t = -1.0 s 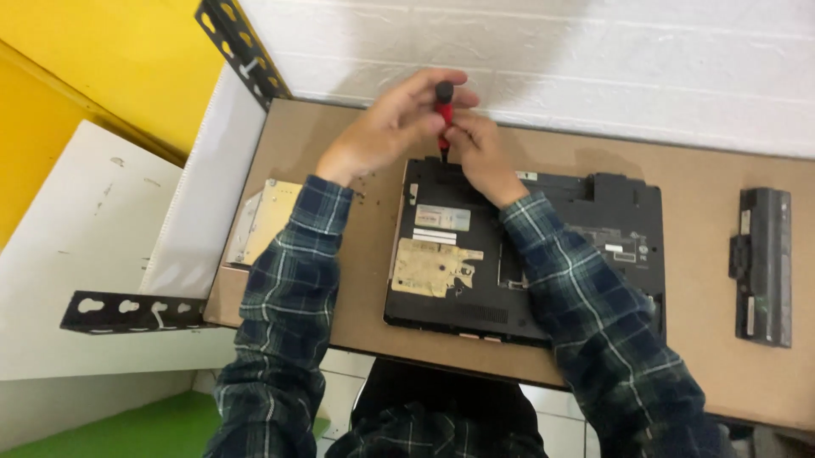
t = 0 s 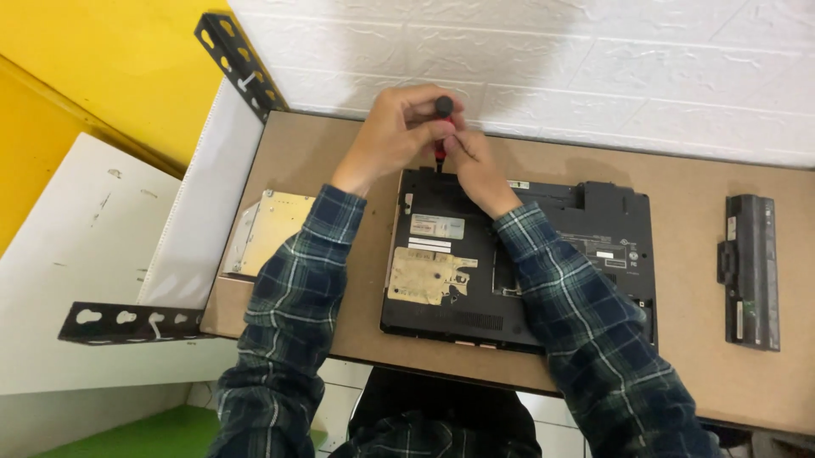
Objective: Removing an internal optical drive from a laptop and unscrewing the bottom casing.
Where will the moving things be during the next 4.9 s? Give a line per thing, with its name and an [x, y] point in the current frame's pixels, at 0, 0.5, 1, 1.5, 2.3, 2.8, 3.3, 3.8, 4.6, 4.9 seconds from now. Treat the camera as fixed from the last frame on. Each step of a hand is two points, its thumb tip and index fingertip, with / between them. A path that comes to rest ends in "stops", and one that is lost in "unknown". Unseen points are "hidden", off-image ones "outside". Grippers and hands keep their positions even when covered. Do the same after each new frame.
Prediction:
red and black screwdriver: [442, 131] [449, 130] [448, 125] [435, 126] [451, 125] [452, 126] [434, 124] [445, 131] [438, 136] [425, 131]
left hand: [453, 123]/[465, 105] [455, 115]/[470, 80] [469, 118]/[467, 90] [467, 121]/[435, 115] [469, 120]/[464, 96] [479, 118]/[470, 103] [456, 124]/[435, 115] [451, 119]/[460, 102] [457, 135]/[457, 114] [457, 125]/[416, 126]
right hand: [446, 132]/[439, 153] [451, 136]/[445, 148] [449, 138]/[439, 143] [431, 145]/[432, 131] [447, 138]/[440, 143] [444, 136]/[441, 125] [424, 148]/[421, 128] [446, 144]/[437, 144] [442, 141]/[427, 134] [423, 156]/[424, 136]

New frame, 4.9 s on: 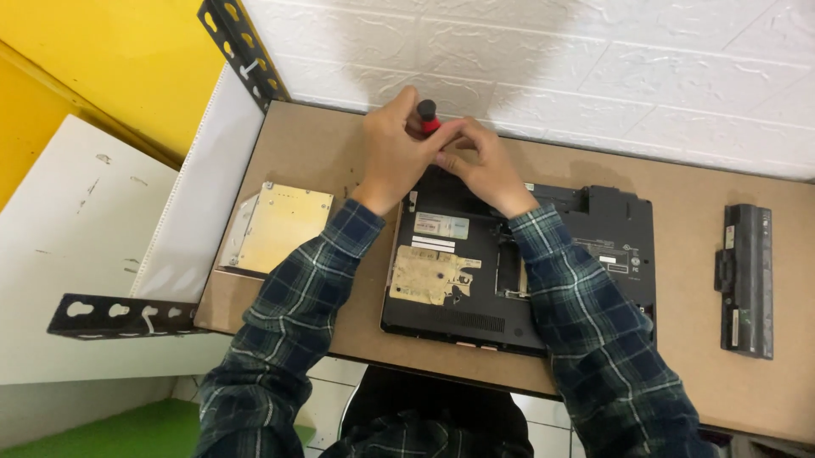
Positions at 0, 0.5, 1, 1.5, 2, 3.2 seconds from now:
left hand: [467, 126]/[426, 126] [439, 109]/[413, 115] [458, 127]/[437, 124] [460, 127]/[442, 121] [461, 126]/[442, 123] [463, 120]/[438, 134]
right hand: [430, 156]/[432, 136] [462, 166]/[452, 168] [463, 173]/[462, 178] [462, 173]/[460, 177] [462, 172]/[459, 175] [440, 150]/[429, 134]

